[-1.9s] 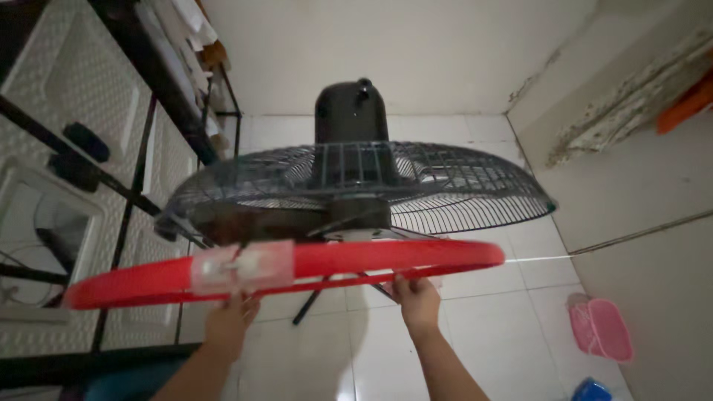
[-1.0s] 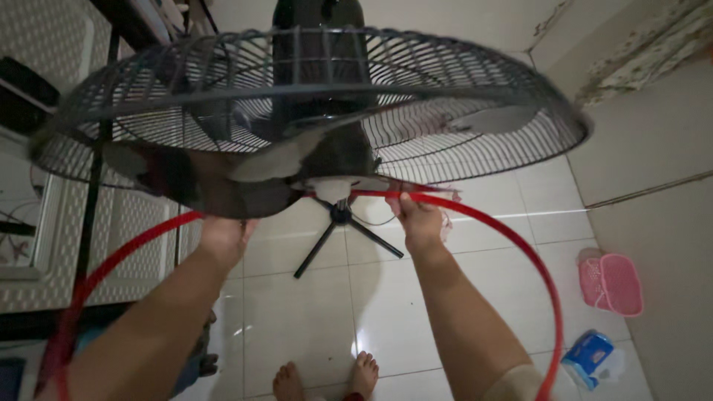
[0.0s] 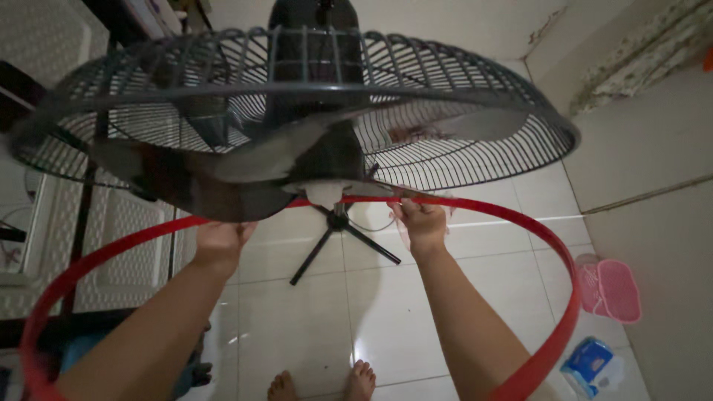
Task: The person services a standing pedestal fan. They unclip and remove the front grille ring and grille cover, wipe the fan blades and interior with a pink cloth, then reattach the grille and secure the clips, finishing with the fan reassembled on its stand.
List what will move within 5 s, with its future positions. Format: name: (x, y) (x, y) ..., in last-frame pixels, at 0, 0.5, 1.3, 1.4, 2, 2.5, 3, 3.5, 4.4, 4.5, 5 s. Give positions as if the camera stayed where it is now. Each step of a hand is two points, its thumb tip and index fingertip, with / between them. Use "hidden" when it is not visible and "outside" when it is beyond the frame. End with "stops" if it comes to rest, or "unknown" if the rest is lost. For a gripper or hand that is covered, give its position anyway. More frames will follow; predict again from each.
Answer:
red plastic grille ring: (301, 317) (294, 282) (301, 202) (292, 204) (292, 238) (298, 221) (303, 156) (310, 170) (318, 181) (324, 179) (327, 175)
left hand: (239, 196)/(240, 192) (222, 183)/(228, 182) (223, 191)/(223, 187) (230, 195)/(225, 180) (233, 190)/(231, 184) (232, 187)/(232, 183) (228, 190)/(228, 192) (229, 198)/(228, 200) (189, 209)/(199, 207) (179, 209)/(188, 216) (112, 192)/(111, 172)
right hand: (405, 199)/(401, 190) (406, 201)/(402, 191) (408, 201)/(405, 199) (422, 195)/(414, 192) (404, 199)/(400, 193) (405, 192)/(409, 181) (409, 194)/(409, 190) (405, 200)/(411, 193) (483, 192)/(480, 190) (493, 190)/(489, 186) (538, 180)/(549, 158)

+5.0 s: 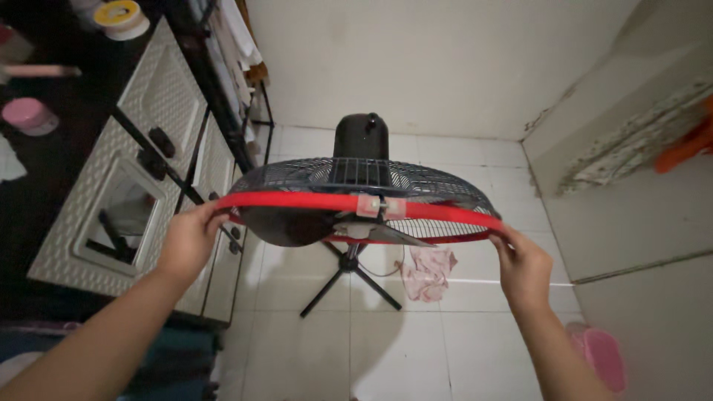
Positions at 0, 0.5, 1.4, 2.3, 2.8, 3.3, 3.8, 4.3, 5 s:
red plastic grille ring: (359, 219) (363, 219) (367, 224) (370, 226) (367, 232) (367, 228) (363, 225) (359, 222) (357, 220)
left hand: (225, 216)/(226, 203) (221, 207)/(220, 190) (251, 193)/(254, 177) (238, 206)/(241, 190) (234, 211)/(236, 195) (232, 212)/(232, 196) (229, 205)/(224, 189) (217, 209)/(219, 182) (237, 224)/(236, 223)
right hand: (492, 237)/(499, 223) (499, 227)/(506, 205) (499, 223)/(504, 194) (504, 231)/(506, 206) (497, 228)/(497, 208) (497, 233)/(499, 212) (494, 236)/(496, 219) (485, 240)/(490, 238) (458, 247)/(459, 243)

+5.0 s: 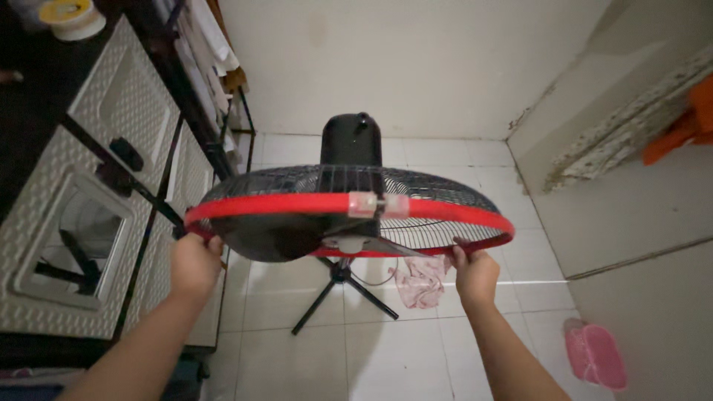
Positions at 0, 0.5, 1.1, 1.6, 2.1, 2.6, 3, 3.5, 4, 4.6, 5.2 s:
red plastic grille ring: (349, 226) (363, 213) (376, 213) (381, 204) (387, 196) (398, 195) (401, 198) (381, 234) (362, 225) (346, 223) (360, 245)
left hand: (219, 238)/(217, 238) (229, 236)/(228, 240) (233, 233)/(236, 232) (241, 225)/(244, 229) (240, 227)/(245, 223) (240, 223)/(244, 222) (242, 225)/(244, 227) (229, 238)/(227, 236) (200, 223)/(199, 186) (206, 181)/(228, 163) (700, 215)/(706, 192)
right hand: (456, 248)/(456, 244) (439, 250)/(438, 244) (442, 248)/(439, 244) (430, 252)/(430, 243) (387, 252)/(393, 251) (384, 250)/(389, 241) (385, 251)/(389, 247) (459, 265)/(460, 256) (504, 235)/(504, 210) (522, 233)/(513, 204) outside/(688, 209)

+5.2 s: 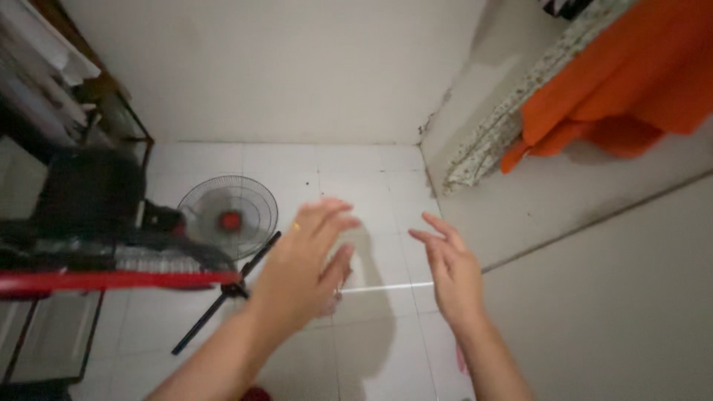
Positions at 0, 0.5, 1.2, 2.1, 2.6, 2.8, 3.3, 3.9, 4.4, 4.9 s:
black wire front grille with red center: (230, 221) (230, 221) (230, 221) (236, 199) (262, 138) (282, 148) (326, 187) outside outside outside
left hand: (345, 249)/(350, 226) (327, 262)/(324, 254) (272, 268)/(269, 268) (260, 275)/(260, 271) (201, 138)/(208, 147) (237, 146)/(223, 147) (285, 200)/(297, 197) outside outside outside
right hand: (428, 240)/(413, 231) (384, 200)/(379, 197) (310, 206)/(307, 206) (258, 181)/(263, 185) (303, 123)/(281, 112) (326, 152)/(309, 150) (326, 150)/(282, 120) (236, 358)/(250, 350) (113, 386)/(130, 386) outside

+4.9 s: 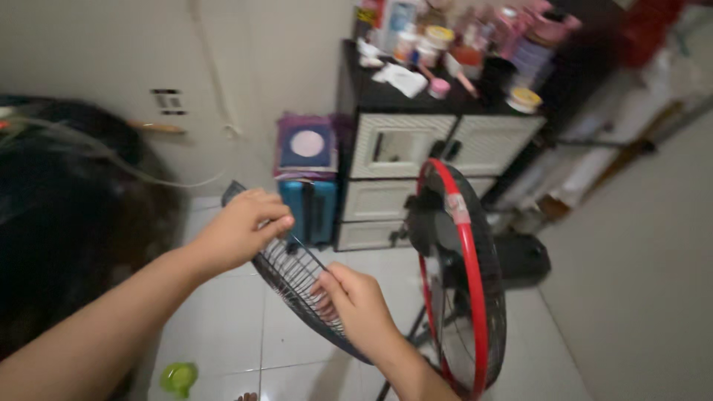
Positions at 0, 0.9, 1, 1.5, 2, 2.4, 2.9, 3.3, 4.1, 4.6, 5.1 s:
black wire front grille with red center: (299, 281) outside outside outside outside (441, 390) (392, 386) (365, 381) outside outside (259, 388)
left hand: (290, 226)/(275, 233) outside outside outside (481, 394)/(461, 397) (471, 382)/(464, 383) (427, 386)/(418, 388) (402, 378)/(390, 381) outside outside (235, 343)/(230, 367)
right hand: (323, 276)/(318, 294) outside outside outside outside outside (430, 372)/(426, 368) (415, 366)/(418, 370) outside outside (301, 355)/(281, 337)

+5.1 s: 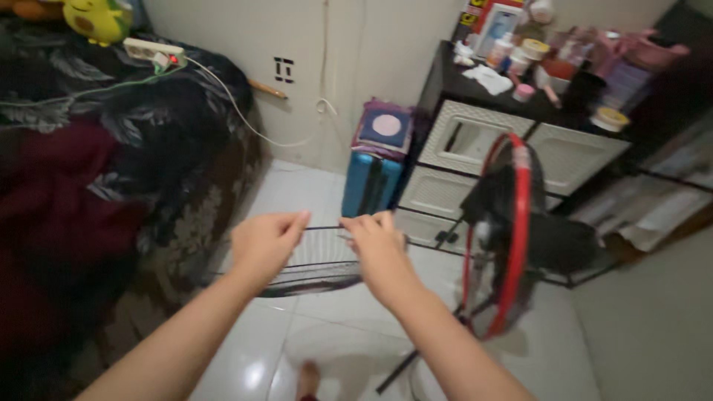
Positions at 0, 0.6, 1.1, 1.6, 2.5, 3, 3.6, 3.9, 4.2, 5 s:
black wire front grille with red center: (312, 265) (326, 187) (242, 144) (170, 139) (172, 134) (177, 134) (297, 174) (334, 164) (348, 143) (398, 161)
small metal clip: (345, 237) (324, 143) (200, 97) (130, 105) (144, 101) (218, 105) (308, 110) hidden hidden hidden
left hand: (307, 218)/(296, 240) (323, 135)/(315, 159) (144, 134)/(143, 142) (63, 186)/(12, 175) (63, 190)/(14, 162) (92, 167)/(52, 135) (294, 110)/(291, 129) (338, 112)/(330, 133) (333, 90)/(326, 113) (359, 102)/(358, 119)
right hand: (353, 244)/(342, 223) (322, 145)/(329, 155) (196, 99)/(211, 109) (131, 108)/(147, 116) (142, 102)/(162, 111) (161, 101)/(182, 109) (299, 112)/(315, 124) (361, 121)/(371, 134) (412, 108)/(404, 110) (401, 191)/(409, 200)

